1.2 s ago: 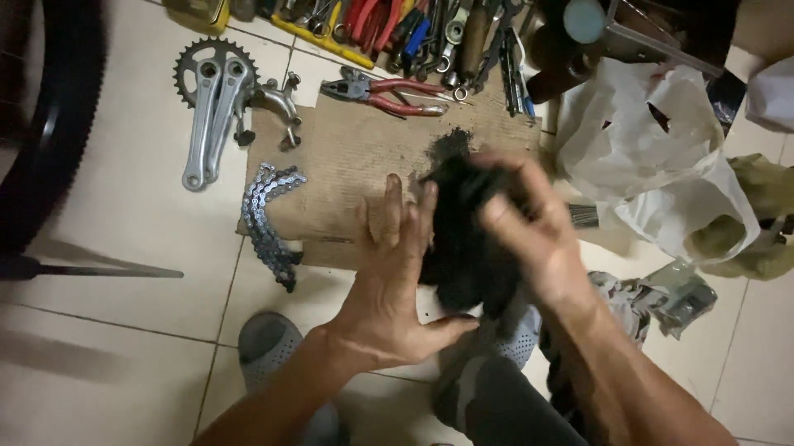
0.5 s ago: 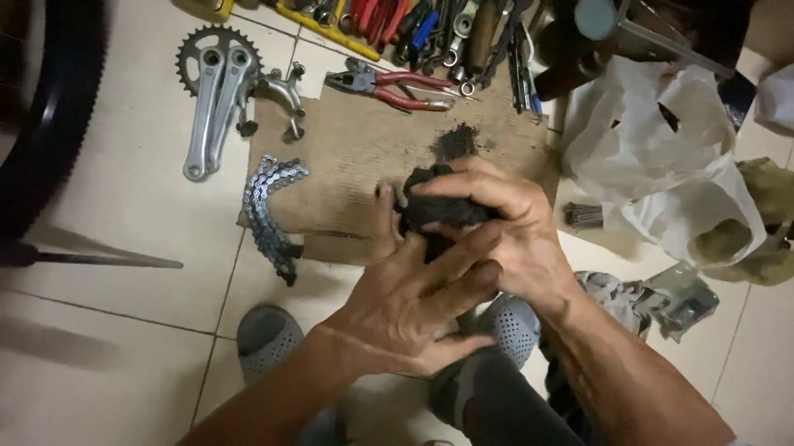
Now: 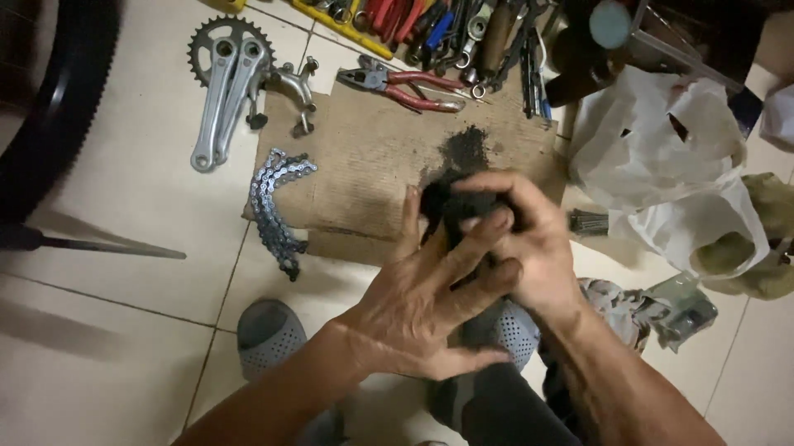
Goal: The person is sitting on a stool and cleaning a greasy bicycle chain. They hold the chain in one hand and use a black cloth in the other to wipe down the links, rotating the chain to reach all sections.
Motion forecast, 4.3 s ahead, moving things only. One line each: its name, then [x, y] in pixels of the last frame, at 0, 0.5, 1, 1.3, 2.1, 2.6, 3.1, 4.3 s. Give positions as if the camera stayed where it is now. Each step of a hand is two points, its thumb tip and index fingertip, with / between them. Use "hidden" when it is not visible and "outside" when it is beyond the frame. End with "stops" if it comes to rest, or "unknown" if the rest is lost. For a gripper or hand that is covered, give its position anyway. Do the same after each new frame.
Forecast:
black cloth: [457, 213] [484, 213] [497, 210] [458, 215] [493, 241] [502, 243] [441, 266] [369, 291]
left hand: [521, 366]/[509, 266] [517, 392]/[507, 292] [509, 371]/[488, 292] [475, 239]/[431, 163] [501, 276]/[496, 240] [502, 275]/[507, 246] [422, 225]/[428, 208] [217, 127]/[210, 127]
right hand: [478, 211]/[474, 175] [496, 204]/[485, 164] [510, 163]/[508, 146] [536, 195]/[477, 160] [656, 177]/[539, 119] [658, 176]/[557, 111] [430, 284]/[451, 208] [372, 304]/[381, 255]

